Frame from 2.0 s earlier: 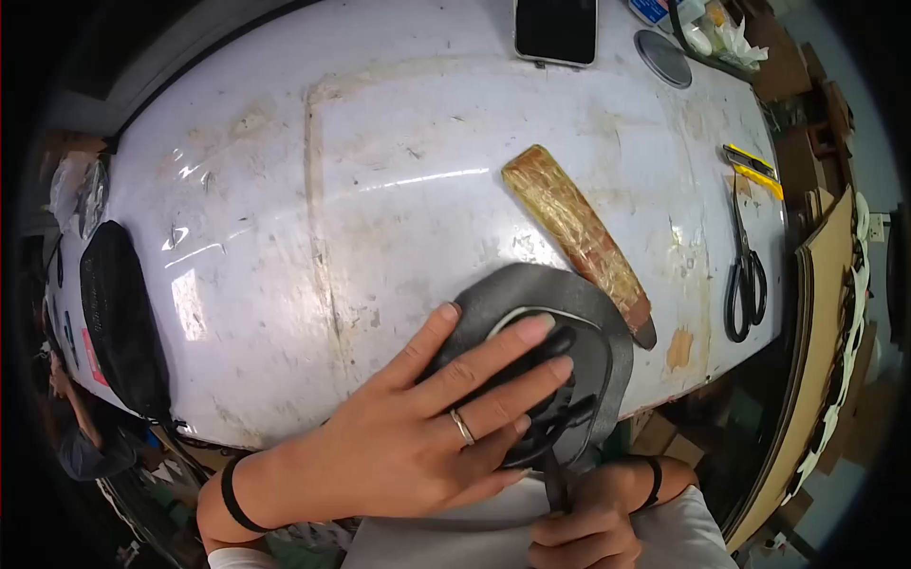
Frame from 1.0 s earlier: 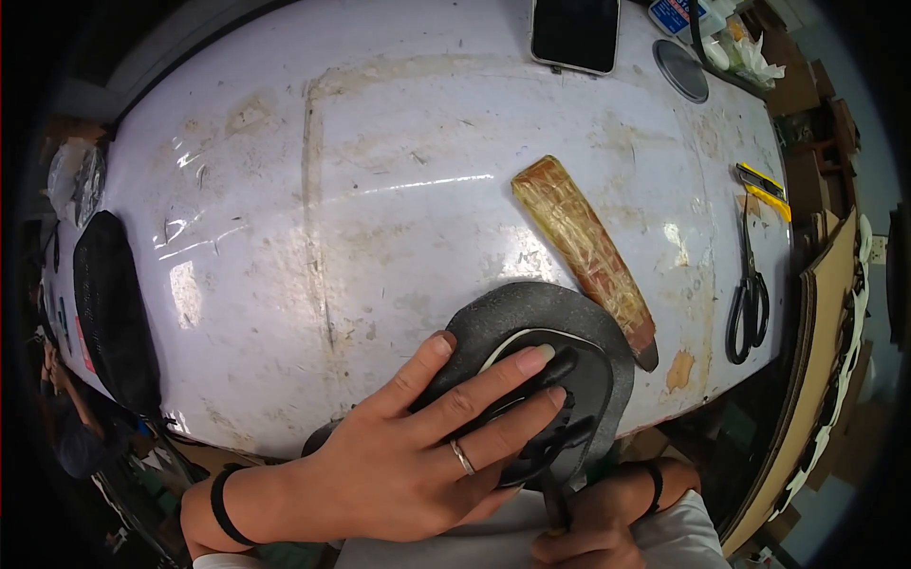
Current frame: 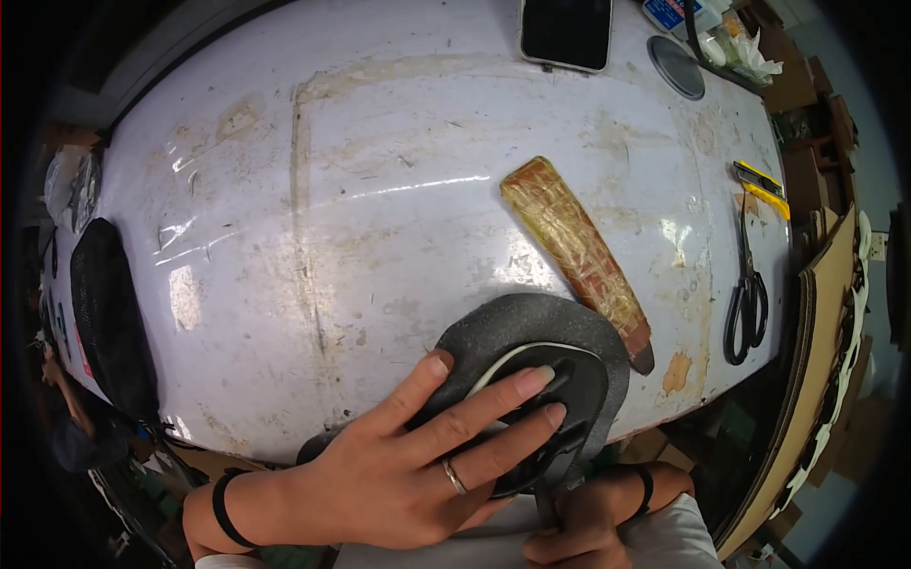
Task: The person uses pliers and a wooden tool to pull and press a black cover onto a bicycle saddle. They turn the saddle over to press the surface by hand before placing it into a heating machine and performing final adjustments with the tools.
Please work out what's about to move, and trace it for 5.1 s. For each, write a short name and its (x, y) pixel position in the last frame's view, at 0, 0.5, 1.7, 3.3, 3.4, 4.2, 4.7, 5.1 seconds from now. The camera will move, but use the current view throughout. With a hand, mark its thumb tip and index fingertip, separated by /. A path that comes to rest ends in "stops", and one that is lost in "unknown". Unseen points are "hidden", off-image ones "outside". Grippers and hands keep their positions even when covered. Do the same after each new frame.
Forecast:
black bicycle saddle with cover: (498, 413) (497, 410) (443, 437) (427, 431) (430, 428) (421, 426) stops
yellow and black pliers: (551, 526) (549, 530) (470, 528) (470, 498) (462, 501) (469, 486) (429, 494) (486, 479)
left hand: (492, 497)/(536, 428) (492, 496)/(520, 452) (403, 485)/(360, 449) (396, 469)/(379, 455) (396, 469)/(379, 455) (397, 469)/(382, 455) (403, 478)/(379, 442) (408, 477)/(380, 443)
right hand: outside outside outside/(600, 526) outside/(558, 551) outside/(552, 543) outside/(559, 550) outside/(486, 562) outside/(583, 517)

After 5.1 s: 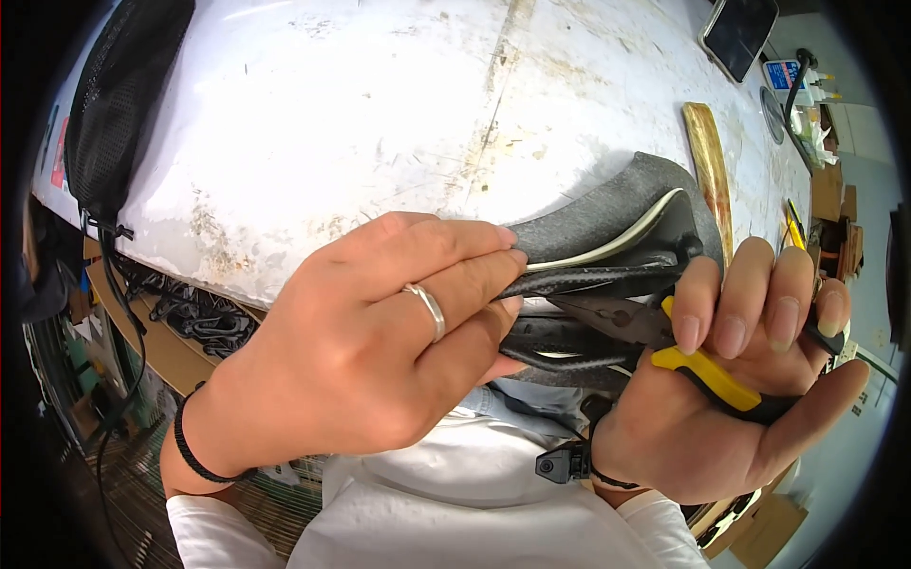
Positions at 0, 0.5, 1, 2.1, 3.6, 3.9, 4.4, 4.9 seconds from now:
black bicycle saddle with cover: (555, 292) (556, 294) (570, 276) (579, 275) (597, 269) (596, 270) (600, 268) (613, 269)
yellow and black pliers: (672, 339) (677, 344) (671, 316) (713, 291) (729, 274) (743, 292) (728, 281) (746, 262)
left hand: (495, 365)/(489, 302) (492, 374)/(496, 305) (502, 384)/(523, 294) (503, 356)/(518, 275) (523, 369)/(550, 282) (526, 355)/(560, 273) (538, 363)/(570, 279) (583, 369)/(584, 283)
right hand: (864, 378)/(829, 301) (845, 437)/(823, 368) (863, 373)/(829, 302) (870, 301)/(834, 263) (880, 293)/(850, 237) (890, 304)/(861, 277) (884, 328)/(854, 272) (889, 272)/(866, 230)

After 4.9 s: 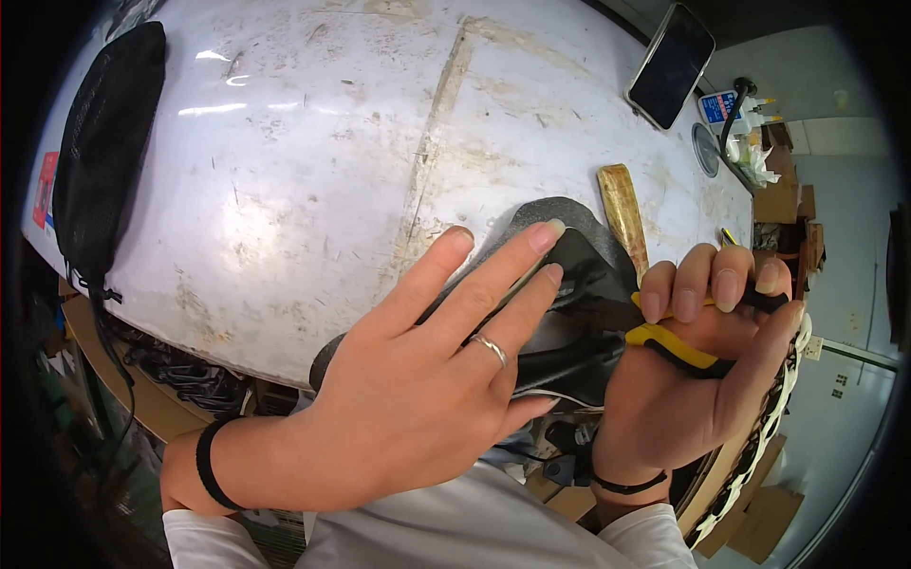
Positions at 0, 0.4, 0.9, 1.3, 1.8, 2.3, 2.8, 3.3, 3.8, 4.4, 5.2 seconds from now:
black bicycle saddle with cover: (530, 327) (535, 364) (533, 370) (535, 372) (536, 373) (542, 369) (541, 369) (532, 362) (547, 360) stops
yellow and black pliers: (641, 320) (662, 354) (643, 379) (660, 375) (672, 378) (646, 391) (680, 362) (667, 375) (663, 385) (675, 354) (713, 298)
left hand: (509, 410)/(504, 341) (503, 412)/(507, 359) (500, 434)/(507, 378) (522, 438)/(516, 374) (535, 428)/(528, 368) (540, 426)/(545, 363) (559, 427)/(548, 367) (543, 426)/(545, 366) (546, 423)/(559, 360) (557, 422)/(559, 358) (518, 444)/(541, 381)
right hand: (804, 311)/(772, 278) (834, 325)/(784, 309) (737, 481)/(735, 423) (783, 449)/(762, 373) (801, 438)/(774, 393) (699, 516)/(713, 456) (793, 363)/(769, 305) (777, 430)/(753, 401) (737, 476)/(732, 432) (771, 358)/(749, 324) (694, 280)/(729, 245)

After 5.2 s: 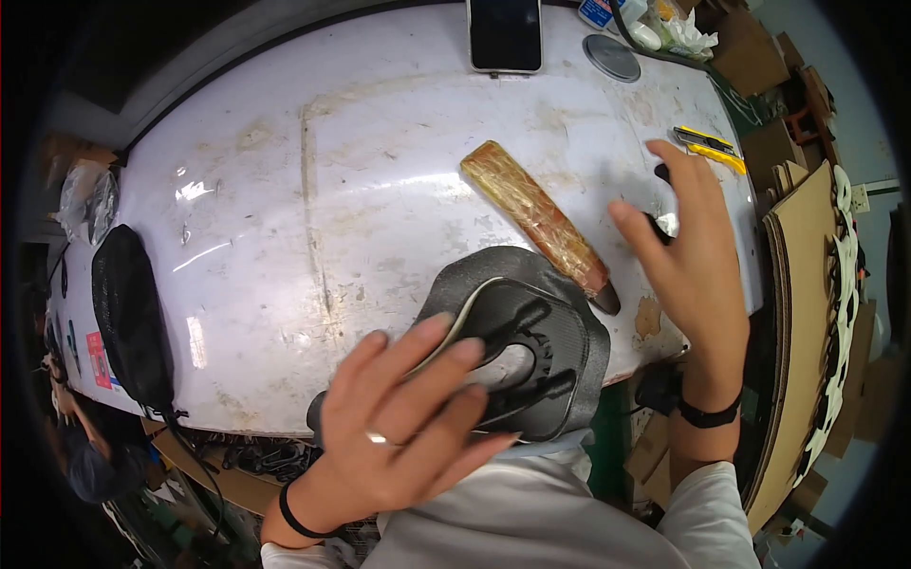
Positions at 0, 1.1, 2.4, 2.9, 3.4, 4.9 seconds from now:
black bicycle saddle with cover: (484, 363) (453, 367) (460, 366) (462, 368) (459, 370) (453, 434)
yellow and black pliers: (660, 225) (673, 208) stops
flat tape-wrapped wooden tool: (538, 220) (452, 453) (449, 426) (431, 423) (396, 436) (296, 341)
left hand: (493, 445)/(478, 386) (431, 430)/(402, 381) (427, 432)/(403, 384) (431, 437)/(407, 384) (426, 434)/(409, 382) (425, 422)/(402, 388)
right hand: (634, 212)/(660, 151) outside/(503, 559) outside/(503, 531) (427, 563)/(474, 526) (404, 561)/(446, 539) (254, 412)/(295, 401)

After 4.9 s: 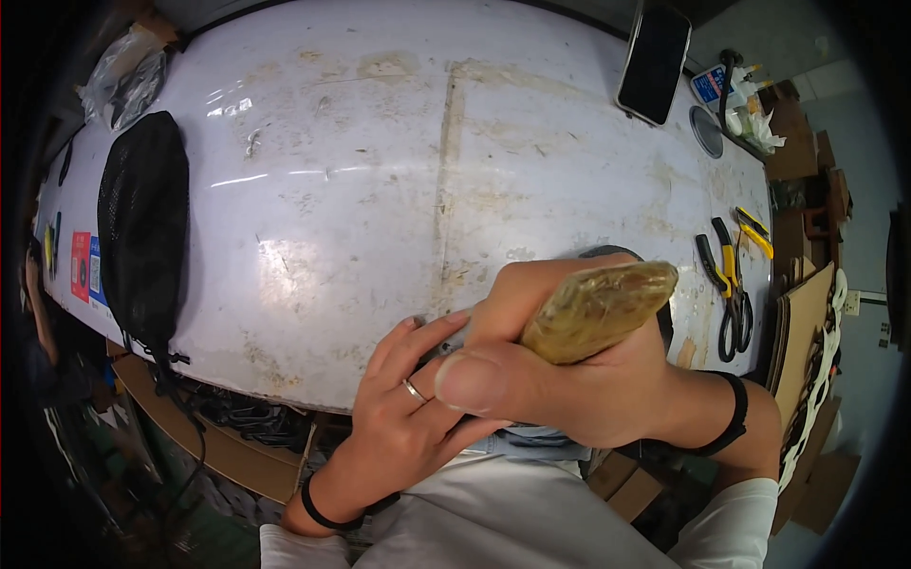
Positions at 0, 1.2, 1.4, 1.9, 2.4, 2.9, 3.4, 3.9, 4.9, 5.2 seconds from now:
black bicycle saddle with cover: (530, 430) (553, 373) (554, 371) (539, 314) (551, 369) (550, 375) (551, 370) (548, 375) (545, 364) (510, 365)
flat tape-wrapped wooden tool: (576, 324) (718, 372) (757, 298) (664, 363) (762, 305) (739, 342) (708, 341) (703, 351) (777, 359) (695, 259)
left hand: (497, 416)/(486, 379) (485, 431)/(468, 384) (485, 432)/(466, 384) (471, 436)/(444, 395) (485, 432)/(465, 386) (480, 434)/(455, 393) (482, 435)/(457, 387) (479, 437)/(446, 390) (483, 431)/(449, 377) (425, 430)/(400, 369)
right hand: (433, 402)/(479, 388) (621, 428)/(646, 390) (763, 307)/(720, 345) (613, 435)/(631, 393) (630, 407)/(666, 357) (642, 424)/(662, 373) (775, 279)/(750, 309) (769, 302)/(754, 299) (801, 355)/(780, 343) (597, 384)/(624, 322)

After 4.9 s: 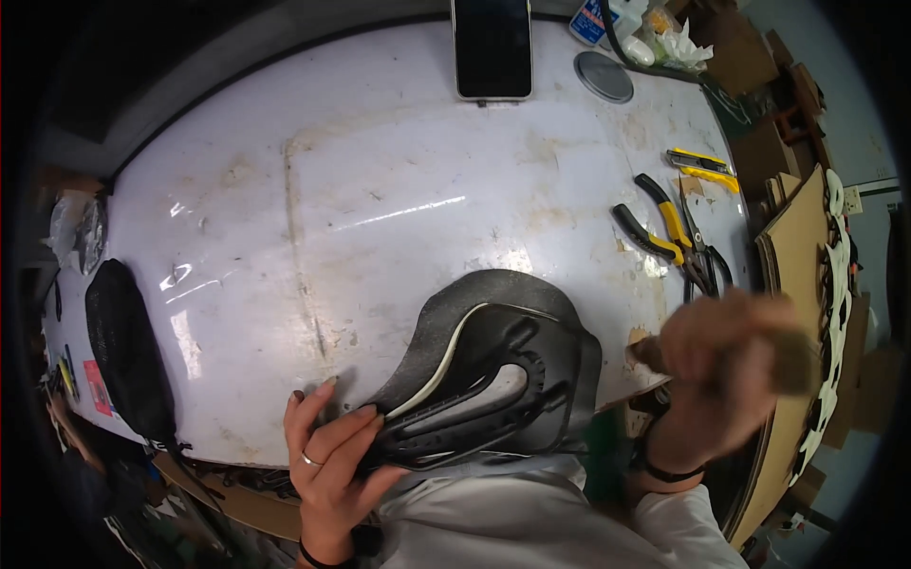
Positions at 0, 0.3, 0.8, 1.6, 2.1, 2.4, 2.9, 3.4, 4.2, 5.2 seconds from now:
black bicycle saddle with cover: (473, 391) (411, 408) (465, 323) (408, 398) (395, 397) (401, 396) (402, 395) (390, 409) (431, 390) (307, 322)
flat tape-wrapped wooden tool: (726, 358) (607, 239) stops
left hand: (416, 467)/(373, 424) (369, 471)/(332, 423) (226, 474)/(202, 417) (329, 388)/(328, 418) (337, 366)/(322, 394) (345, 378)/(326, 407) (357, 380)/(339, 410) (296, 402)/(277, 369) (459, 381)/(464, 308) (289, 411)/(337, 337)
right hand: (759, 352)/(728, 334) (496, 417)/(488, 357) (497, 348)/(455, 294) (487, 371)/(465, 342) (421, 338)/(459, 348) (429, 356)/(467, 365) (428, 360)/(457, 372) (552, 406)/(567, 402) (485, 523)/(460, 494) (404, 431)/(367, 370)

